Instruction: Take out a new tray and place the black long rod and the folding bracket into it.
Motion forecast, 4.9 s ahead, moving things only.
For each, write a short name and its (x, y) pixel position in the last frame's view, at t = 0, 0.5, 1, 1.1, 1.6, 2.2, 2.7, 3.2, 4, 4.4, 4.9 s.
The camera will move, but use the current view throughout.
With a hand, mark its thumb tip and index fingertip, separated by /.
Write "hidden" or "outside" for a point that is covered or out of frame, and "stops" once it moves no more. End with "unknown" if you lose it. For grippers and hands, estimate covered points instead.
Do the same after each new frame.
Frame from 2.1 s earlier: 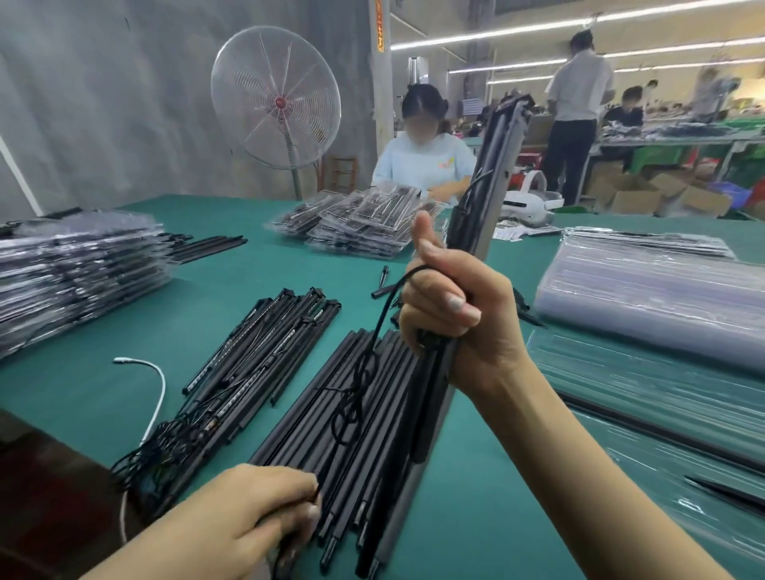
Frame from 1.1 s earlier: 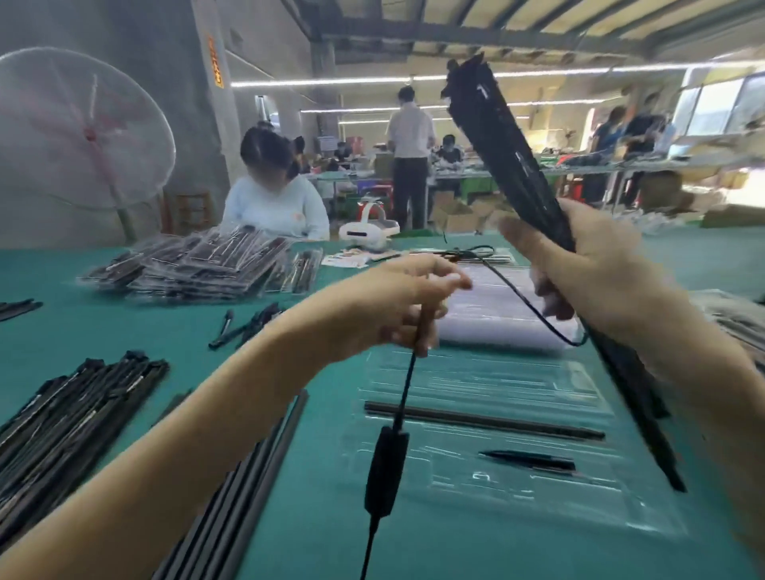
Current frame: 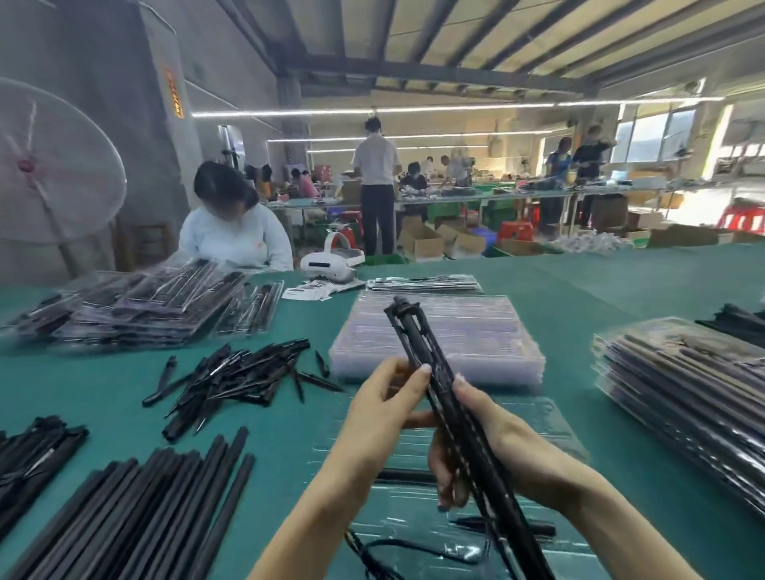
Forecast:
black folding bracket with cable: (472, 445) (435, 471) (428, 476) (427, 476) (428, 481) (416, 486) (411, 503) (409, 507) (412, 508) (412, 515) (399, 492)
left hand: (428, 369)/(438, 381) (409, 435)/(413, 438) (406, 452)/(412, 442) (408, 444)/(409, 447) (404, 449)/(412, 448) (402, 444)/(400, 437) (373, 427)/(381, 435) (376, 431)/(383, 441) (371, 435)/(384, 451) (371, 439)/(378, 457) (337, 424)/(358, 442)
right hand: (444, 374)/(390, 428) (439, 449)/(425, 446) (439, 463)/(416, 457) (439, 463)/(416, 458) (419, 484)/(423, 446) (416, 494)/(407, 483) (408, 464)/(425, 508) (399, 486)/(421, 506) (406, 481)/(374, 481) (400, 475)/(367, 490) (396, 534)/(398, 484)

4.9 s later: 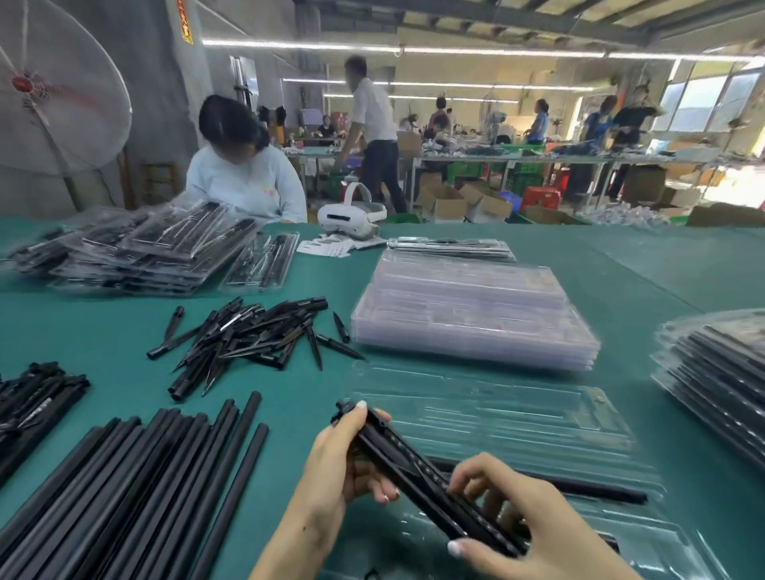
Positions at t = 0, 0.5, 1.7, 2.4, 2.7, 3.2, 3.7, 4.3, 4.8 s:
black folding bracket with cable: (445, 496) (455, 484) (470, 457) (480, 488) (486, 493) (483, 499) stops
left hand: (368, 407)/(392, 427) (334, 396)/(361, 411) (339, 407)/(354, 419) (360, 447)/(355, 449) (368, 444)/(358, 443) (406, 469)/(420, 434) (400, 471)/(405, 421) (426, 478)/(457, 457) (403, 474)/(430, 479)
right hand: (446, 554)/(447, 490) (504, 451)/(489, 485) (590, 486)/(574, 458) (592, 466)/(575, 478) (597, 469)/(593, 506) (587, 483)/(582, 524) (578, 482)/(564, 474) (592, 494)/(587, 487) (603, 495)/(595, 500)

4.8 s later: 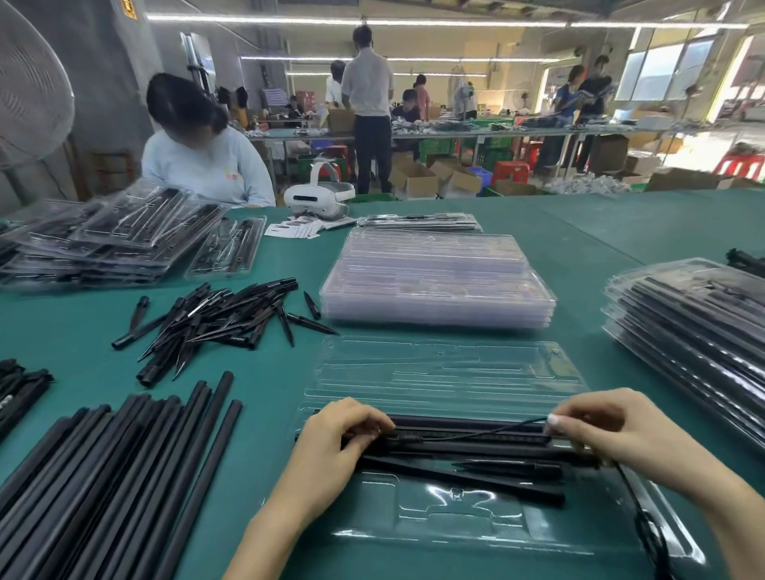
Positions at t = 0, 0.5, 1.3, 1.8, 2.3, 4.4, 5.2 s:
left hand: (373, 431)/(397, 432) (375, 432)/(397, 430) (372, 430)/(397, 433) (373, 427)/(407, 430) (358, 433)/(406, 437) (656, 485)/(641, 501) (341, 542)/(357, 490)
right hand: (550, 428)/(544, 434) (496, 439)/(484, 410) (398, 431)/(419, 447) (412, 435)/(473, 452) (537, 477)/(587, 518) (563, 424)/(584, 430) (563, 428)/(580, 434)

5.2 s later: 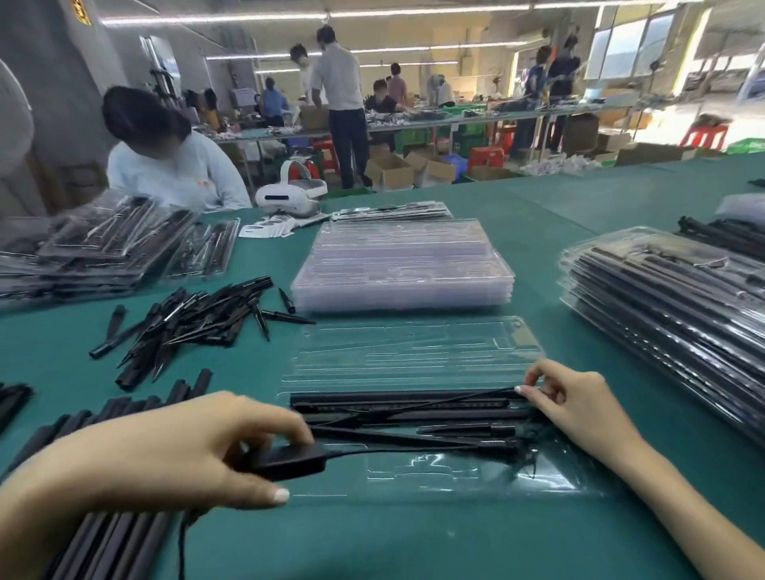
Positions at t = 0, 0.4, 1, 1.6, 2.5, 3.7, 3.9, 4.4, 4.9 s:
left hand: (296, 494)/(315, 453) (333, 334)/(349, 307) (435, 475)/(430, 463) (421, 466)/(438, 452) (436, 454)/(445, 458) (461, 466)/(455, 395) (493, 429)/(491, 369) (510, 455)/(504, 394) (511, 461)/(504, 392)
right hand: (518, 391)/(532, 394) (519, 391)/(530, 395) (537, 389)/(544, 390) (535, 395)/(543, 401) (535, 399)/(542, 404) (537, 396)/(539, 394) (555, 378)/(547, 374) (654, 456)/(617, 421) (606, 392)/(569, 380)

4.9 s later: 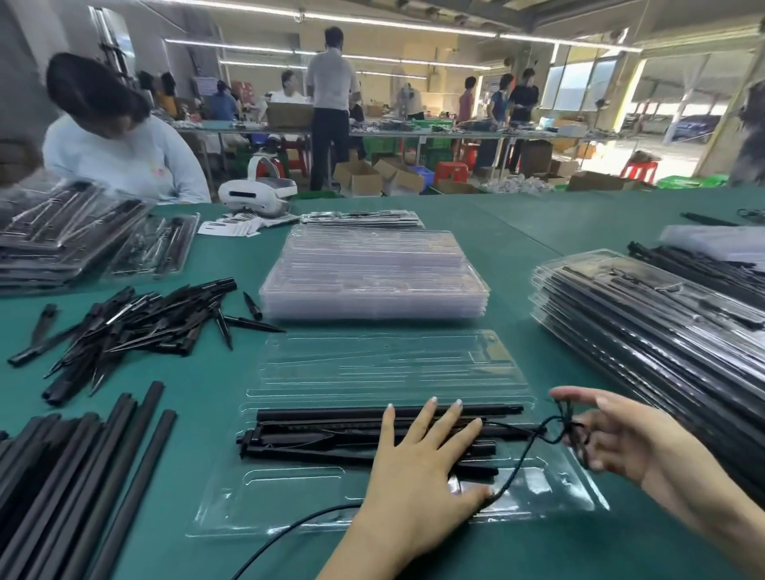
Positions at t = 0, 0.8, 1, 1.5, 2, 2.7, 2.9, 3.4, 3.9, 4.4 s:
left hand: (492, 481)/(484, 409) (485, 476)/(485, 410) (485, 476)/(485, 408) (484, 476)/(484, 409) (483, 473)/(483, 410) (481, 473)/(482, 409) (482, 473)/(480, 408) (461, 448)/(479, 407) (491, 481)/(480, 410) (495, 478)/(491, 406)
right hand: (587, 411)/(551, 399) (545, 422)/(536, 393) (552, 406)/(538, 373) (578, 407)/(537, 384) (593, 427)/(612, 442) (537, 419)/(517, 419) (524, 455)/(505, 417) (509, 506)/(491, 476) (526, 518)/(511, 490) (523, 520)/(529, 503)

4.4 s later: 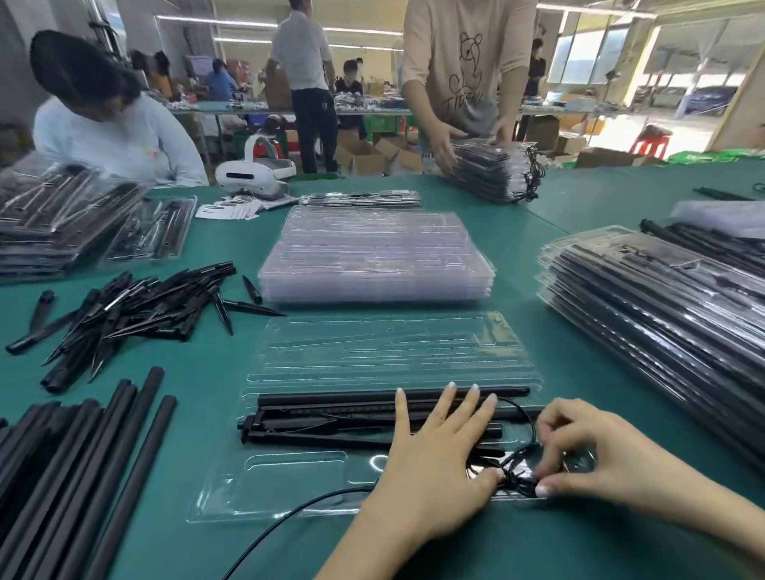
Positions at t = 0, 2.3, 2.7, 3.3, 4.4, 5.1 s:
left hand: (502, 461)/(498, 389) (145, 526)/(110, 493) unknown
right hand: (531, 503)/(537, 486) (526, 483)/(491, 460) unknown

